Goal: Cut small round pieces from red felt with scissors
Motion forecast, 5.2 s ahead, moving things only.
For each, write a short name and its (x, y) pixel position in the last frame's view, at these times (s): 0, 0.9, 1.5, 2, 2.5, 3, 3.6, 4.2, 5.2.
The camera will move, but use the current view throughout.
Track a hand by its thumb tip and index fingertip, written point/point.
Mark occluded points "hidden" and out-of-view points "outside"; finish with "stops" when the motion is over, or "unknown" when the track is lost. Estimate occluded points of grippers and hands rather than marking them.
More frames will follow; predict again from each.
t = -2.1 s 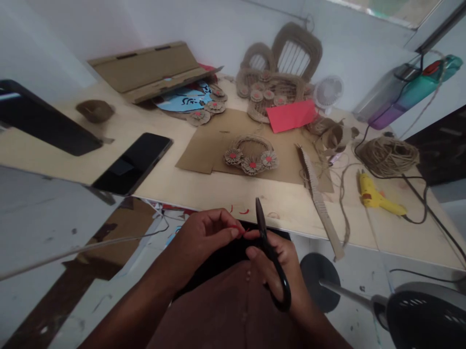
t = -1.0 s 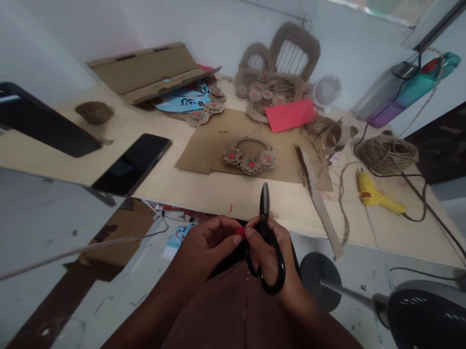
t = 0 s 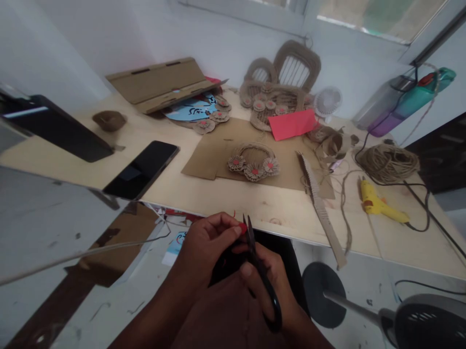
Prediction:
black scissors: (260, 269) (260, 271) (263, 270) (257, 271) (257, 269) (258, 269) (262, 267) (265, 248) (258, 254)
small round red felt piece: (243, 229) (243, 231) (239, 226) (238, 227) (240, 227) (240, 227) (237, 226) (237, 240) (238, 248)
left hand: (248, 228)/(242, 235) (247, 230)/(242, 236) (242, 225)/(238, 229) (242, 226)/(236, 230) (245, 229)/(237, 234) (247, 228)/(239, 233) (238, 225)/(235, 229) (240, 243)/(234, 247) (239, 246)/(234, 250)
right hand: (241, 264)/(230, 258) (245, 262)/(227, 263) (248, 259)/(235, 260) (238, 269)/(230, 260) (238, 260)/(230, 257) (236, 261)/(229, 259) (247, 258)/(238, 252) (243, 240)/(241, 245) (234, 246)/(237, 254)

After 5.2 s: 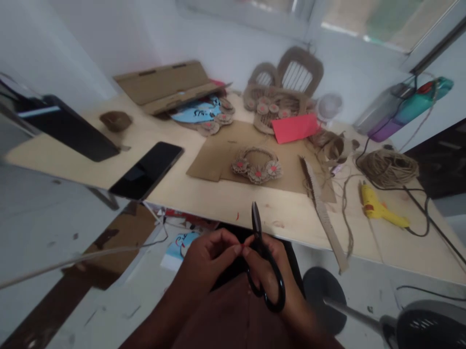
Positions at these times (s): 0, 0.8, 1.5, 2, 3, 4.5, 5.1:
black scissors: (263, 256) (280, 246) (280, 242) (273, 252) (264, 251) stops
small round red felt piece: (242, 249) (236, 174) (249, 181) (254, 212) (248, 214) (251, 216) (251, 217)
left hand: (244, 248)/(238, 252) (238, 175)/(234, 179) (251, 182)/(246, 185) (257, 213)/(251, 216) (255, 216)/(246, 220) (256, 218)/(250, 222) (256, 218)/(250, 223)
right hand: (239, 247)/(241, 255) (263, 231)/(254, 240) (270, 230)/(253, 238) (253, 249)/(249, 242) (248, 244)/(240, 224) (249, 240)/(236, 244) (248, 241)/(232, 239)

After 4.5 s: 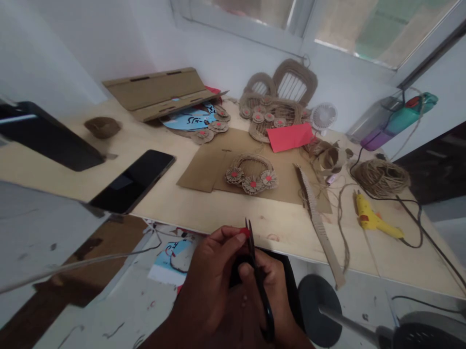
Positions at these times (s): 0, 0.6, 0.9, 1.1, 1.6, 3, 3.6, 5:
left hand: (250, 235)/(244, 239) (249, 235)/(243, 241) (247, 233)/(243, 240) (246, 231)/(242, 238) (244, 230)/(239, 238) (247, 236)/(241, 240) (244, 231)/(238, 236) (237, 227)/(239, 238)
right hand: (241, 262)/(228, 264) (241, 263)/(224, 259) (240, 265)/(223, 258) (238, 265)/(224, 270) (236, 267)/(222, 269) (240, 267)/(219, 265) (240, 265)/(219, 267) (237, 269)/(218, 278)

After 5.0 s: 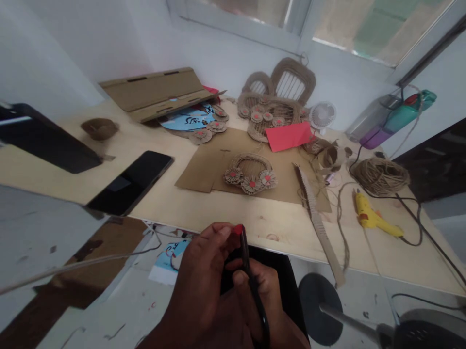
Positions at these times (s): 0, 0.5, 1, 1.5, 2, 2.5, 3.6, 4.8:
black scissors: (252, 281) (252, 283) (251, 283) (251, 283) (252, 282) (255, 284) (250, 296) (250, 293)
small round red felt piece: (239, 229) (239, 229) (240, 229) (239, 229) (238, 231) (237, 234) (234, 255) (234, 254)
left hand: (236, 228)/(238, 238) (243, 234)/(237, 239) (243, 234)/(237, 240) (243, 234)/(237, 240) (243, 232)/(238, 239) (241, 235)/(236, 241) (237, 257)/(231, 264) (236, 254)/(228, 261)
right hand: (236, 270)/(217, 279) (236, 272)/(215, 276) (238, 275)/(218, 268) (239, 278)/(218, 268) (234, 272)/(224, 282) (234, 274)/(226, 285) (227, 299)/(217, 288) (228, 289)/(221, 291)

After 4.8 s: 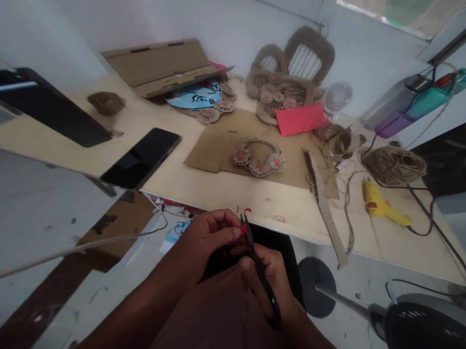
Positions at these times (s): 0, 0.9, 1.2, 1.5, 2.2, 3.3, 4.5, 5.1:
black scissors: (258, 266) (257, 267) (268, 259) (272, 250) (272, 246) (262, 259) (257, 266) (258, 266)
small round red felt piece: (243, 230) (242, 229) (241, 227) (246, 235) (247, 237) (224, 205) (239, 223) (240, 224)
left hand: (245, 230)/(237, 235) (243, 228)/(237, 233) (241, 225)/(238, 229) (248, 233)/(244, 237) (248, 233)/(246, 235) (229, 209)/(223, 208) (242, 226)/(237, 230) (242, 225)/(237, 230)
right hand: (237, 260)/(230, 262) (237, 258)/(232, 275) (249, 249)/(240, 250) (246, 239)/(246, 241) (250, 234)/(249, 243) (244, 250)/(237, 250) (239, 259)/(227, 268) (239, 259)/(229, 271)

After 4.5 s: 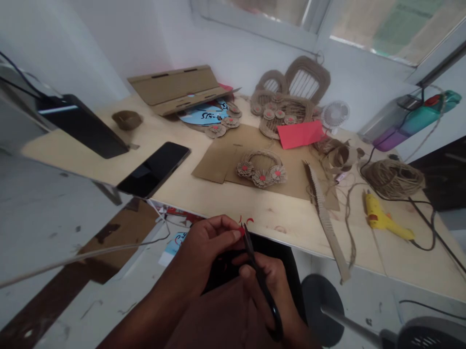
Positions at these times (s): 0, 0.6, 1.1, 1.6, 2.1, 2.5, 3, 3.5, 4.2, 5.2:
black scissors: (258, 274) (259, 275) (259, 276) (262, 273) (274, 258) (275, 252) (277, 249) (271, 254) (273, 253) (271, 261)
small round red felt piece: (242, 232) (243, 232) (243, 232) (243, 230) (250, 241) (249, 243) (251, 241) (250, 241) (250, 244) (249, 233)
left hand: (244, 234)/(240, 238) (245, 233)/(240, 238) (246, 233)/(241, 237) (246, 231)/(242, 234) (252, 242)/(248, 245) (248, 238)/(247, 246) (253, 243)/(248, 246) (253, 242)/(246, 247) (254, 245)/(247, 248) (251, 235)/(245, 236)
right hand: (241, 266)/(230, 277) (241, 266)/(231, 279) (236, 269)/(233, 280) (242, 263)/(235, 273) (250, 246)/(249, 251) (251, 243)/(252, 249) (252, 242)/(253, 249) (248, 247)/(249, 253) (250, 247)/(250, 250) (256, 248)/(250, 250)

